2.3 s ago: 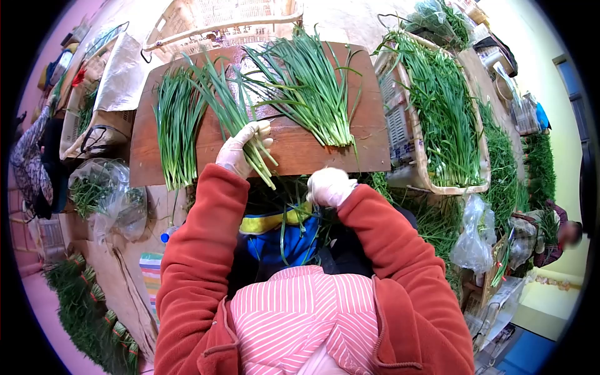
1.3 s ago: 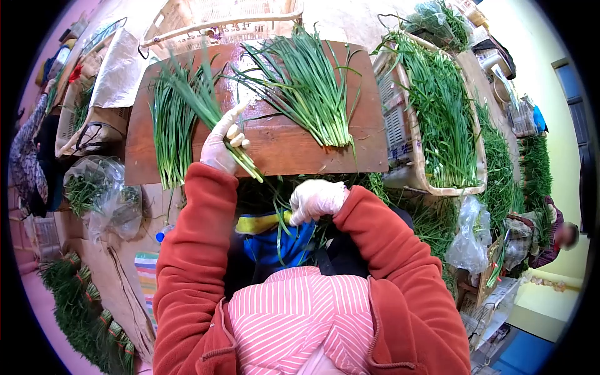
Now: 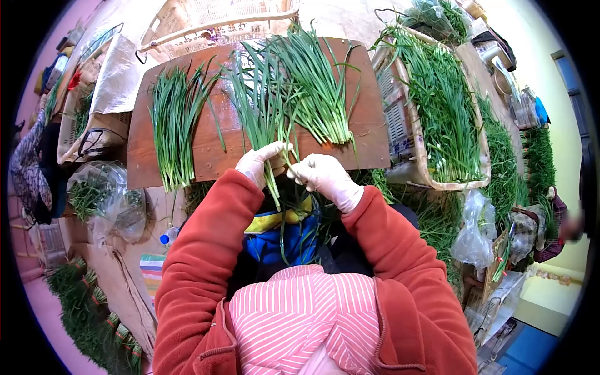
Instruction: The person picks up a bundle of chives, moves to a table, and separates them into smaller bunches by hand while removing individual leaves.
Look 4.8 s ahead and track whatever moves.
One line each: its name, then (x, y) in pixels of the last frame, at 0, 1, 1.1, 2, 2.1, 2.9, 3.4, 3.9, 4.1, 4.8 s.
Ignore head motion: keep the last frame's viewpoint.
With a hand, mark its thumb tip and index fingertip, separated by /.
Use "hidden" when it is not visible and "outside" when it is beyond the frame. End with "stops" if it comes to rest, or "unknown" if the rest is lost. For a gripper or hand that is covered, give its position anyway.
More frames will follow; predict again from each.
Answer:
small bunch of green chives: (261, 133) (235, 131) (239, 131) (232, 127) (234, 127) (228, 124) (244, 117) (285, 91) (239, 89) (209, 117)
left hand: (279, 143)/(287, 144) (252, 137)/(264, 138) (248, 132)/(264, 135) (259, 130)/(266, 129) (262, 133)/(266, 133) (246, 127)/(254, 117) (265, 128)/(275, 117) (301, 150)/(300, 133) (280, 130)/(288, 122) (227, 120)/(227, 113)
right hand: (296, 172)/(299, 176) (275, 183)/(284, 181) (276, 180)/(284, 178) (309, 144)/(315, 144) (306, 149)/(312, 150) (298, 186)/(314, 190) (267, 188)/(272, 186) (270, 159)/(271, 148) (265, 169)/(265, 160) (267, 180)/(272, 183)

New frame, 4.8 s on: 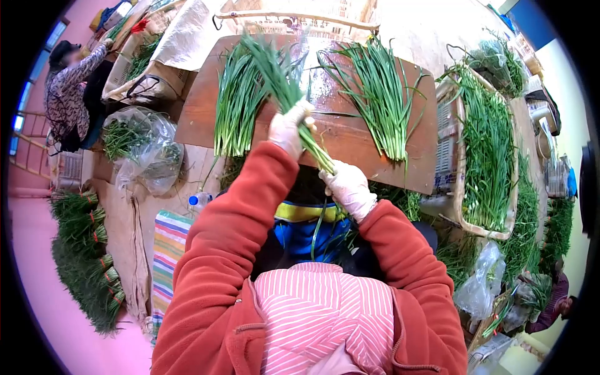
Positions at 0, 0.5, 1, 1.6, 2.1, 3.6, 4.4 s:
small bunch of green chives: (289, 97) (253, 97) (336, 79) (363, 89) (264, 79) hidden hidden
left hand: (307, 105)/(306, 99) (256, 88)/(273, 70) (350, 117)/(343, 110) (357, 128)/(349, 110) (294, 88)/(297, 87) (235, 92)/(212, 85) (337, 125)/(343, 124)
right hand: (324, 172)/(327, 176) (340, 197)/(344, 191) (318, 154)/(330, 133) (327, 142)/(327, 133) (313, 150)/(313, 149) (361, 154)/(370, 158) (360, 159)/(371, 163)

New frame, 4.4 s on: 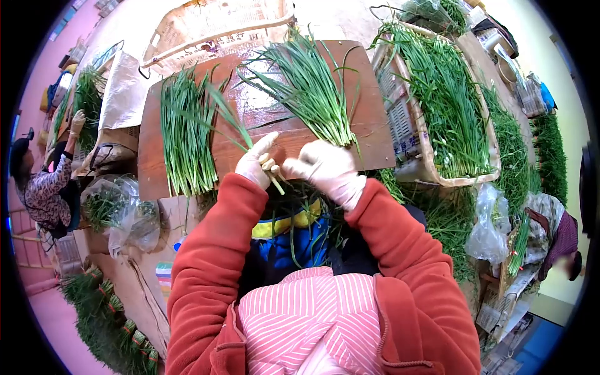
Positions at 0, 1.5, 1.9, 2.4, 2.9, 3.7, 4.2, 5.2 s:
small bunch of green chives: (244, 136) (250, 131) (228, 135) (242, 127) (253, 120) (264, 117) (271, 119) (232, 132)
left hand: (267, 136)/(275, 132) (269, 130)/(281, 129) (243, 132)/(254, 127) (262, 130)/(271, 132) (272, 129)/(287, 127) (284, 129)/(297, 129) (291, 133)/(301, 135) (251, 126)/(257, 126)
right hand: (296, 164)/(311, 163) (298, 156)/(298, 164) (315, 158)/(331, 160) (329, 133)/(341, 136) (332, 133)/(342, 136) (323, 137)/(332, 138) (299, 154)/(301, 159) (342, 123)/(353, 124)

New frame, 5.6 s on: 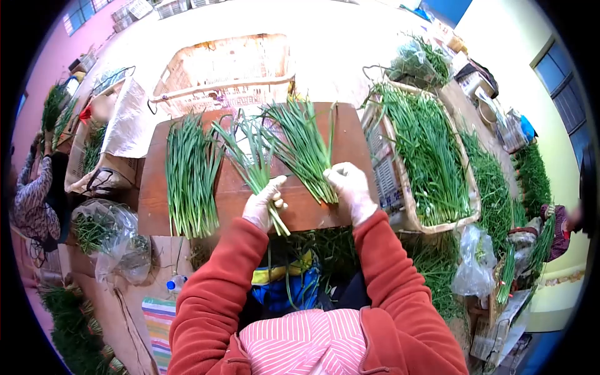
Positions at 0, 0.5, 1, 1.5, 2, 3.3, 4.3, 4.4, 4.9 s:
small bunch of green chives: (258, 178) (257, 174) (253, 175) (258, 178) (263, 169) (238, 162) (151, 180) (160, 175) (173, 171)
left hand: (279, 180)/(279, 183) (277, 184)/(284, 182) (268, 184)/(272, 180) (274, 186)/(281, 184) (284, 188)/(292, 188) (263, 174)/(264, 167) (162, 187)/(162, 182) (167, 184)/(164, 181) (171, 181)/(151, 179)
right hand: (325, 175)/(329, 177) (290, 204)/(290, 206) (289, 231)/(290, 235) (278, 215)/(286, 229) (275, 226)/(277, 223) (268, 214)/(267, 214) (286, 204)/(291, 203) (296, 191)/(299, 189) (313, 188)/(337, 169)

